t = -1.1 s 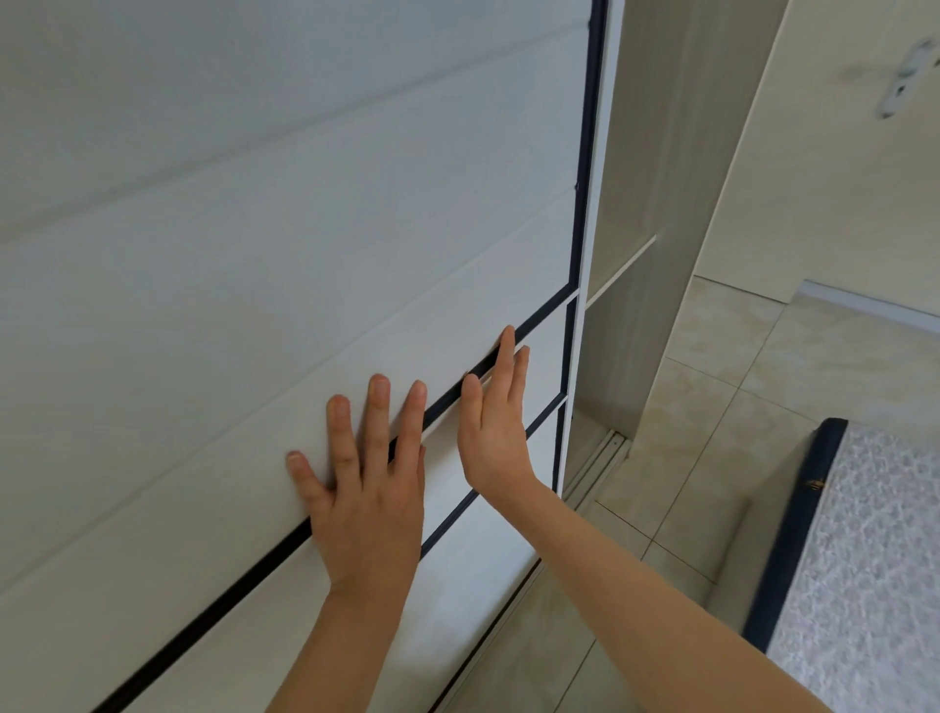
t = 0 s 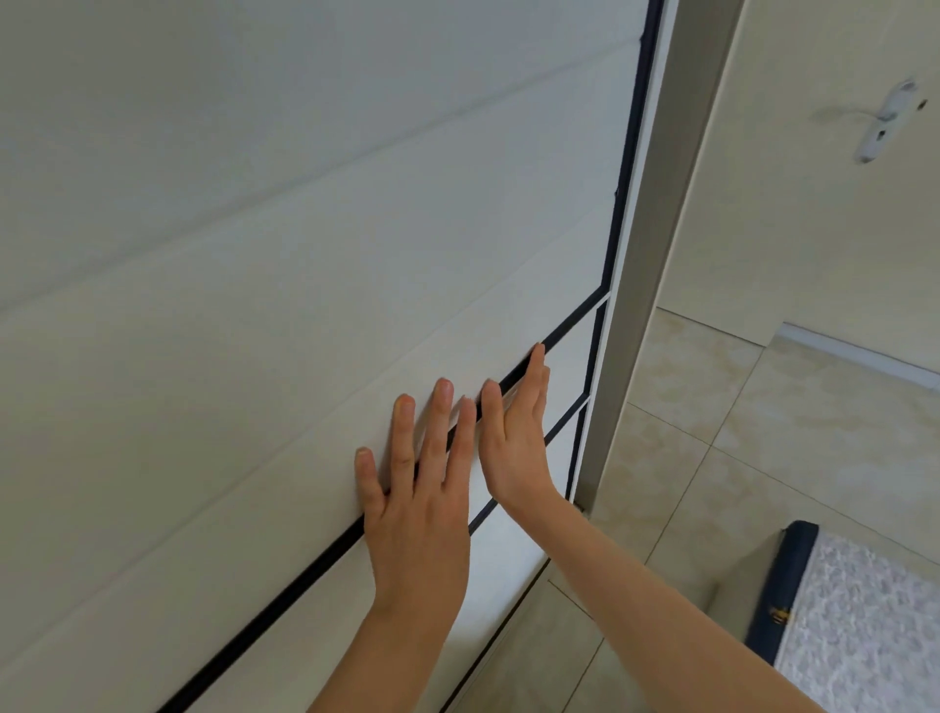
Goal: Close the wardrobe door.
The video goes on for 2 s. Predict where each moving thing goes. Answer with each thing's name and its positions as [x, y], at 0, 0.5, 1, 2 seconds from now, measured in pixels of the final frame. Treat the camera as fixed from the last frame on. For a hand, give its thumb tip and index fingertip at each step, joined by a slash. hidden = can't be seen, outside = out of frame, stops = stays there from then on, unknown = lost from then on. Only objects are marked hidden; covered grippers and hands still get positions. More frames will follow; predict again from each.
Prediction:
white sliding wardrobe door with black trim: [360, 335] [404, 317] [438, 292] [428, 298]
left hand: [422, 473]/[459, 392] [445, 453]/[473, 371] [480, 416]/[514, 344] [514, 407]/[554, 358]
right hand: [489, 382]/[540, 341] [534, 342]/[573, 311] [564, 318]/[594, 288] [598, 335]/[618, 307]

